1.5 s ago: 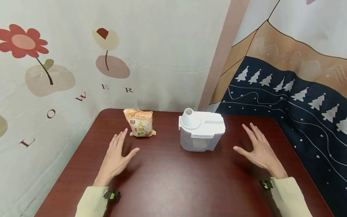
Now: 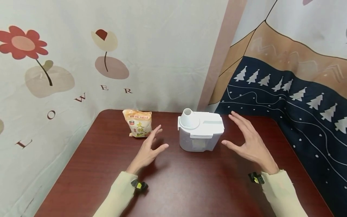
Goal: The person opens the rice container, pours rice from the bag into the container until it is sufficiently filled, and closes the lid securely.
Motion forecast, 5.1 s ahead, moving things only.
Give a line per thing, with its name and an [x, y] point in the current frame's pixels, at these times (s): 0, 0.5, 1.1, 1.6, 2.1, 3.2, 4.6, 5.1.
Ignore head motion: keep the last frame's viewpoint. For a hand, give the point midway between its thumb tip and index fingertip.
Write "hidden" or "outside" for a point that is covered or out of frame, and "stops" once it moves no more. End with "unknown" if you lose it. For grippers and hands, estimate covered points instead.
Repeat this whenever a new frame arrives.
left hand: [159, 135] [169, 133] [178, 135] [183, 135] stops
right hand: [222, 130] [213, 131] [203, 131] [197, 132] stops

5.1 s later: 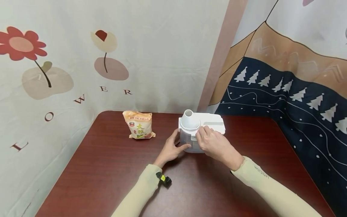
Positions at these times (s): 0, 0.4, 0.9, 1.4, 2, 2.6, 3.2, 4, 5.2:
right hand: [196, 136] [197, 139] [197, 139] [200, 135] [211, 121] [210, 125] [209, 130] [210, 134] [205, 138]

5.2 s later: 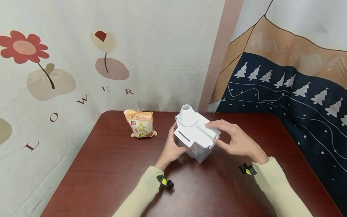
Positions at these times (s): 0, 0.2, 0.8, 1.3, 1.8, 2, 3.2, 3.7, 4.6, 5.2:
right hand: [205, 135] [205, 136] [200, 139] [199, 137] [198, 137] [196, 138] [190, 144] stops

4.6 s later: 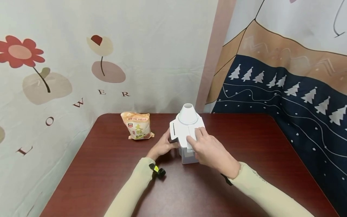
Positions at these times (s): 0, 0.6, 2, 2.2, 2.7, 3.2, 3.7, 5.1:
left hand: [175, 134] [175, 134] [173, 135] [174, 138] [177, 142] [172, 141] stops
right hand: [189, 145] [189, 146] [197, 141] [197, 141] [196, 142] [191, 145] [192, 145] [188, 147]

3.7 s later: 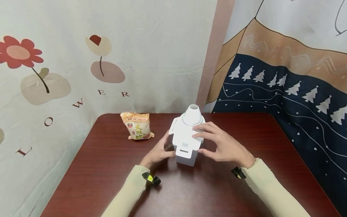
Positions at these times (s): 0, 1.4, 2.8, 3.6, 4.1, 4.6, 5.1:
right hand: [192, 145] [188, 147] [185, 145] [199, 127] [201, 122] stops

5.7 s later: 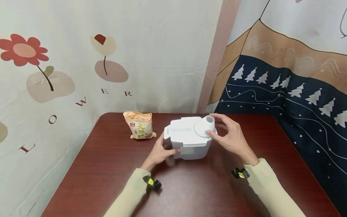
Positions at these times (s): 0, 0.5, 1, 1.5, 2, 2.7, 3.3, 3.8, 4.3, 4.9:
right hand: [204, 123] [204, 124] [199, 128] [190, 137] [184, 145] [183, 143] [184, 142] [184, 141] [184, 141] [185, 145]

